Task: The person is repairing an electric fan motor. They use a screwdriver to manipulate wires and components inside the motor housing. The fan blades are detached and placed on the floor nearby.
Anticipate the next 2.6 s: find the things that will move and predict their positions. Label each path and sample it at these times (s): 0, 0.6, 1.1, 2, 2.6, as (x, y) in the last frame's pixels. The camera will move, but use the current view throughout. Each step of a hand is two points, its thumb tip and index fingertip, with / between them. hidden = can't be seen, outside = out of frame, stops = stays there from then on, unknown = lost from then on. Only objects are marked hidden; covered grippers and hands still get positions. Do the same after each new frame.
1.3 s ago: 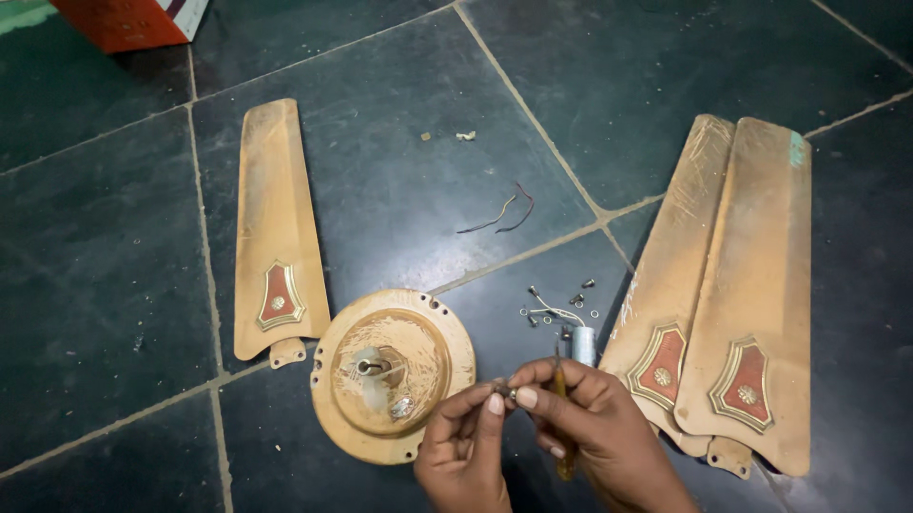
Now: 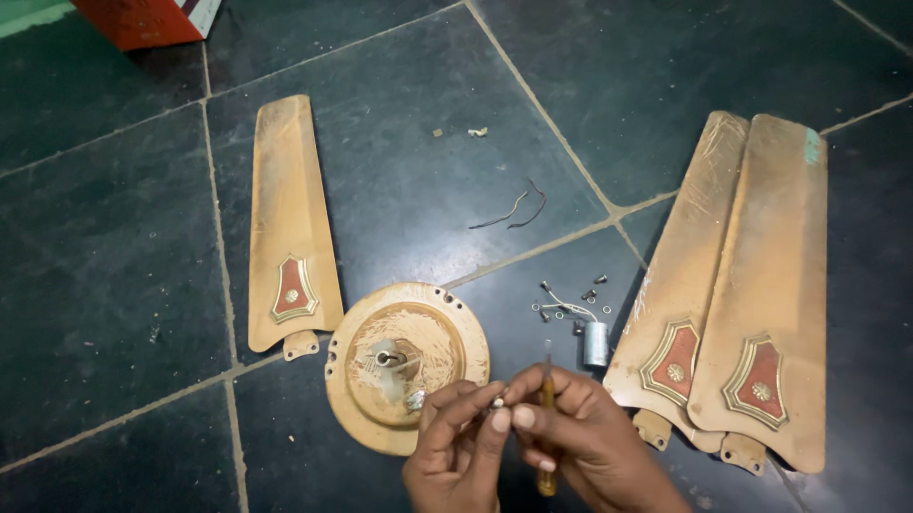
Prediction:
yellow-handled screwdriver: (548, 416) (526, 420) (533, 412) (529, 420) (525, 419)
small metal screw with washer: (499, 403) (491, 406) (488, 398) (481, 407) (478, 404)
left hand: (500, 416)/(492, 391) (490, 421)/(480, 401) (480, 409)/(472, 391) (481, 419)/(468, 400) (481, 424)/(468, 401)
right hand: (518, 411)/(513, 404) (507, 406)/(507, 399) (504, 397)/(509, 393) (499, 409)/(491, 400) (506, 395)/(495, 404)

